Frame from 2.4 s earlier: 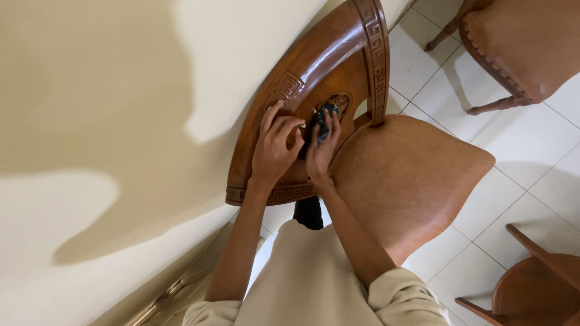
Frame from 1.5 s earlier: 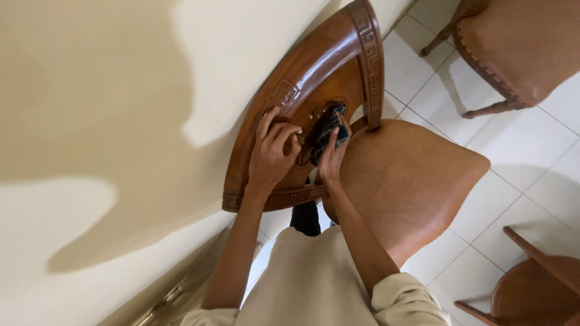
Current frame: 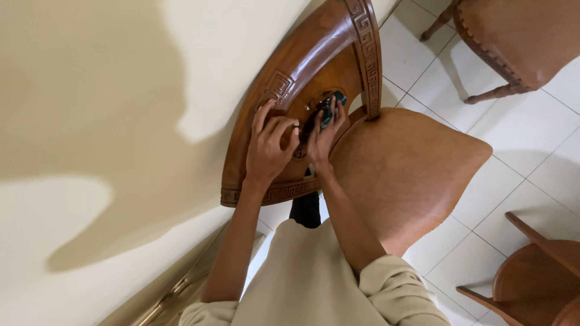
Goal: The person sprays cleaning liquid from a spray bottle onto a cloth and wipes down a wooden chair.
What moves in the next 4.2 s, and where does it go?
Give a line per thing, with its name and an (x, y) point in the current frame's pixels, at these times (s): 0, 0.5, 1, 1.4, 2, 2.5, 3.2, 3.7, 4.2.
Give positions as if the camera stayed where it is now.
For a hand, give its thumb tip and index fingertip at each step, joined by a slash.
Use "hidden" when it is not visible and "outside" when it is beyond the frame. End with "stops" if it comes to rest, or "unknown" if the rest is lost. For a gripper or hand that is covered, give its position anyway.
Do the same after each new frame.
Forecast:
dark teal patterned cloth: (327, 110) (325, 113) (327, 114) (319, 122) (312, 130) (333, 119) (319, 127) (323, 123) (304, 134)
left hand: (296, 131)/(295, 124) (297, 128)/(295, 121) (296, 129)/(294, 122) (294, 128)/(296, 123) (297, 141)/(299, 129) (296, 160)/(294, 145) (294, 172)/(292, 156) (294, 174)/(291, 155) (289, 167)/(289, 159)
right hand: (322, 113)/(332, 99) (314, 117)/(330, 100) (328, 109)/(333, 106) (311, 122)/(321, 106) (292, 142)/(302, 122) (326, 109)/(346, 102) (311, 125)/(325, 117) (321, 111)/(336, 100) (298, 143)/(309, 122)

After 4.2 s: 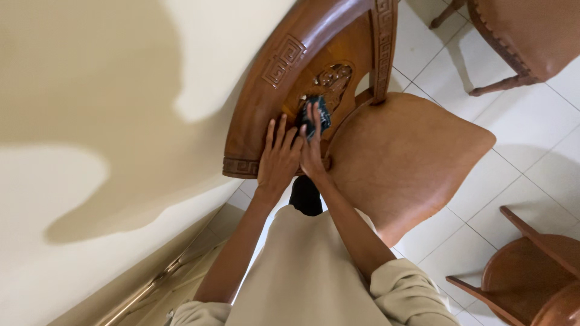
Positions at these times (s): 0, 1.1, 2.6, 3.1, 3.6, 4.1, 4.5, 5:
dark teal patterned cloth: (314, 116) (324, 124) (324, 122) (321, 122) (323, 119) (318, 125) (315, 118) (308, 117)
right hand: (307, 126)/(319, 104) (319, 121)/(332, 109) (323, 117)/(331, 106) (323, 115)/(332, 108) (310, 120)/(322, 102) (320, 123)/(324, 108) (301, 129)/(309, 107) (299, 126)/(304, 111)

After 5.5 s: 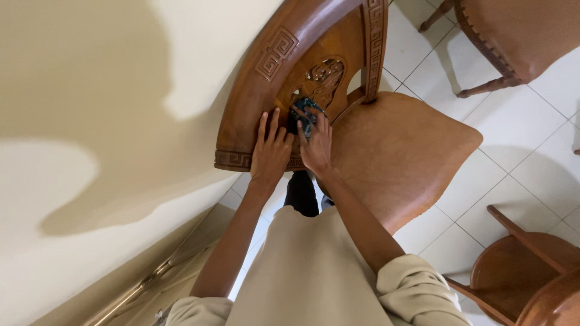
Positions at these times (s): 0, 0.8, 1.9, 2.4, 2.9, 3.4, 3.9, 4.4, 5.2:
dark teal patterned cloth: (305, 114) (308, 104) (299, 75) (325, 35) (290, 79) (291, 112) (290, 125) (290, 123) (330, 54)
left hand: (282, 145)/(283, 139) (284, 143)/(282, 134) (293, 136)/(292, 130) (283, 129)/(281, 129) (280, 132)/(280, 128) (279, 135)/(282, 126) (274, 133)/(277, 128) (267, 147)/(273, 138) (279, 69)/(291, 49)
right hand: (298, 122)/(299, 108) (298, 115)/(298, 99) (280, 93)/(279, 66) (294, 55)/(304, 25) (275, 102)/(270, 74) (259, 135)/(273, 109) (283, 130)/(296, 112) (285, 120)/(298, 109) (304, 55)/(333, 34)

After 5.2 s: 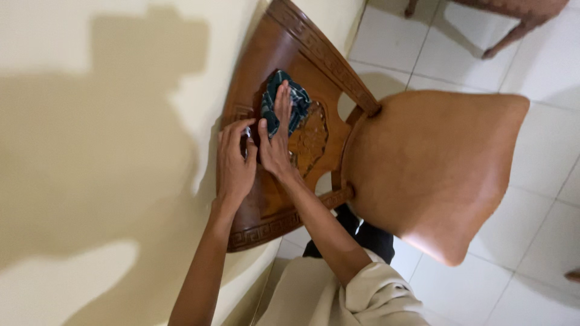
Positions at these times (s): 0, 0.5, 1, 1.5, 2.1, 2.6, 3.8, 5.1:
dark teal patterned cloth: (286, 102) (314, 53) (308, 44) (318, 66) (326, 88) (308, 96) (323, 108) (321, 137)
left hand: (251, 139)/(252, 119) (281, 55)/(291, 40) (284, 55)/(289, 41) (287, 75)/(290, 67) (281, 78)/(291, 71) (292, 86)/(296, 78) (280, 134)/(293, 107) (283, 167)/(286, 147)
right hand: (262, 118)/(282, 85) (291, 65)/(311, 38) (272, 59)/(293, 29) (299, 73)/(312, 49) (315, 89)/(331, 76) (285, 106)/(295, 84) (316, 106)/(327, 95) (315, 127)/(322, 121)

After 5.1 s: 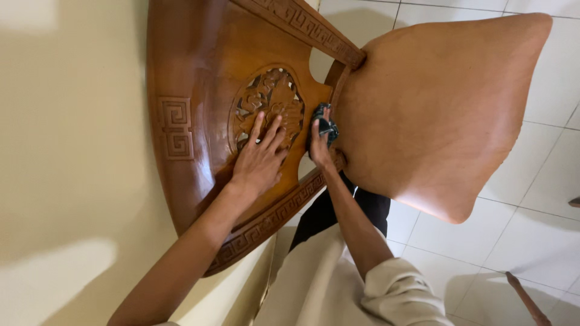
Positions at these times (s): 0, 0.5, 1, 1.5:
dark teal patterned cloth: (324, 128) (307, 123) (301, 144) (320, 123)
right hand: (315, 119)/(325, 105) (301, 125)/(312, 105) (290, 147)/(298, 126) (314, 113)/(325, 104)

